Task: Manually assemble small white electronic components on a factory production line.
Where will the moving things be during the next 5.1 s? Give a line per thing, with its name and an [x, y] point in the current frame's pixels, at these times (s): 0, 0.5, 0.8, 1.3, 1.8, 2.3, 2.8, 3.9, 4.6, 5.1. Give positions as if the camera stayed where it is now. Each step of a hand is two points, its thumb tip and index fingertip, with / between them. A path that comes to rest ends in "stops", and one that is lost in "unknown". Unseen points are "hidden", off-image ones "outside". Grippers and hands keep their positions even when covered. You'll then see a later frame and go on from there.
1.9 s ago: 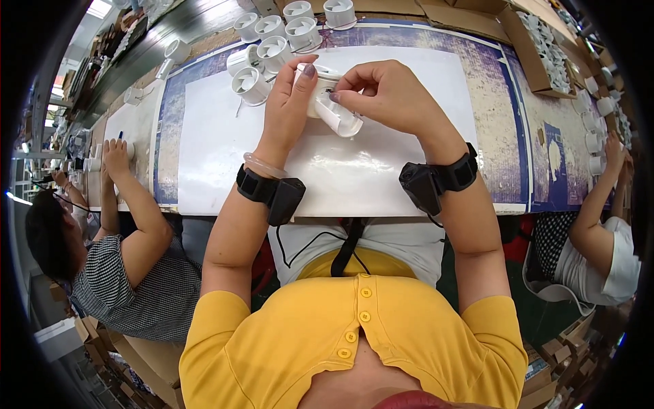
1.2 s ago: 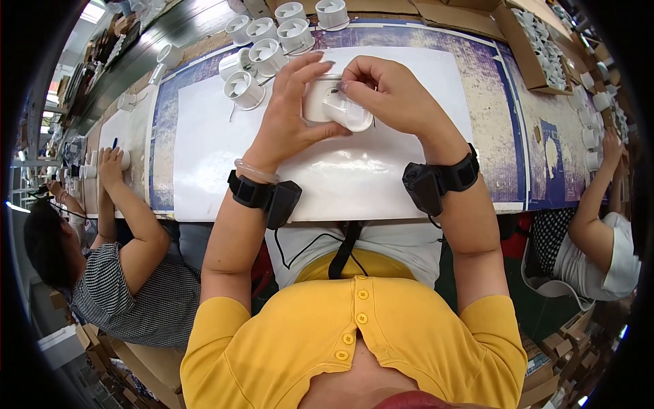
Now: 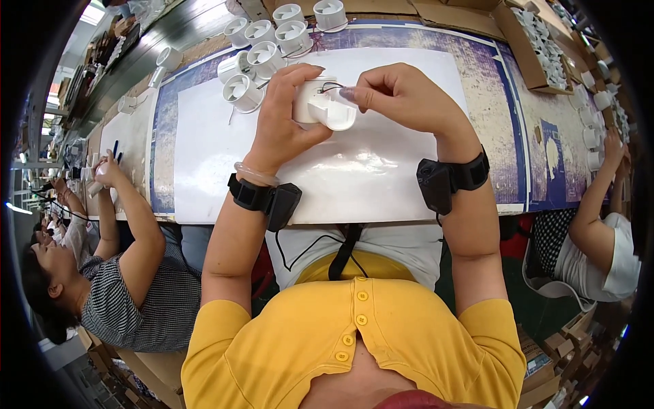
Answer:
white mini fan housing with handle and wires: [323, 103] [329, 114] [320, 110] [324, 113] [319, 106] [322, 116] [321, 109] [337, 114] [332, 111] [331, 110]
left hand: [329, 120]/[320, 73] [339, 122]/[337, 82] [338, 123]/[332, 78] [340, 132]/[333, 77] [353, 131]/[330, 71] [349, 123]/[323, 75] [354, 125]/[327, 75] [360, 125]/[310, 59] [357, 128]/[315, 57] [353, 123]/[310, 54]
right hand: [348, 94]/[362, 105] [360, 56]/[367, 89] [369, 52]/[360, 60] [342, 99]/[328, 86] [328, 86]/[320, 75] [327, 83]/[322, 78] [331, 81]/[325, 72] [329, 73]/[315, 71] [327, 74]/[316, 79] [326, 74]/[312, 76]

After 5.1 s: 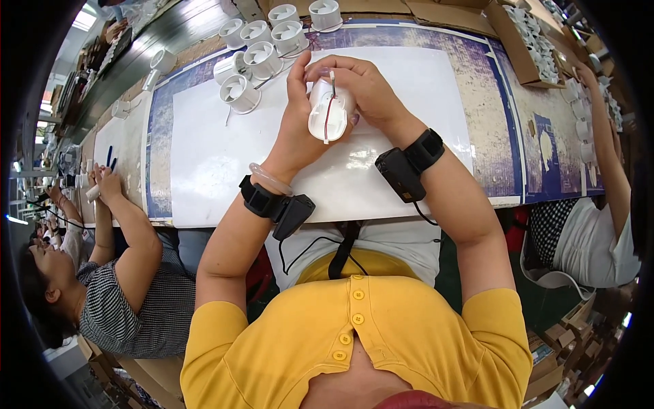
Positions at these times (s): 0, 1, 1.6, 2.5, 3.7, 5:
white mini fan housing with handle and wires: [329, 108] [326, 101] [346, 124] [325, 106] [364, 81] [364, 71]
left hand: [350, 121]/[307, 53] [352, 118]/[322, 70] [360, 130]/[345, 85] [357, 118]/[322, 72] [379, 112]/[336, 54] [365, 92]/[335, 47]
right hand: [324, 72]/[309, 75] [340, 67]/[326, 54] [314, 79]/[303, 81] [335, 85]/[321, 70] [388, 38]/[365, 46] [401, 36]/[371, 36]

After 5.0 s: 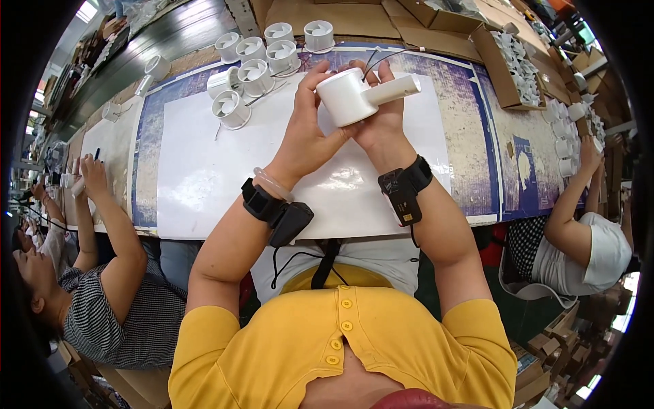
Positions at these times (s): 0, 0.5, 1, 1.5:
white mini fan housing with handle and wires: [354, 96] [340, 99] [345, 93] [312, 104]
left hand: [354, 117]/[329, 71] [351, 120]/[323, 75] [344, 119]/[323, 74] [302, 98]/[293, 66]
right hand: [391, 63]/[363, 62] [373, 78]/[345, 69] [377, 62]/[345, 60] [325, 93]/[318, 67]

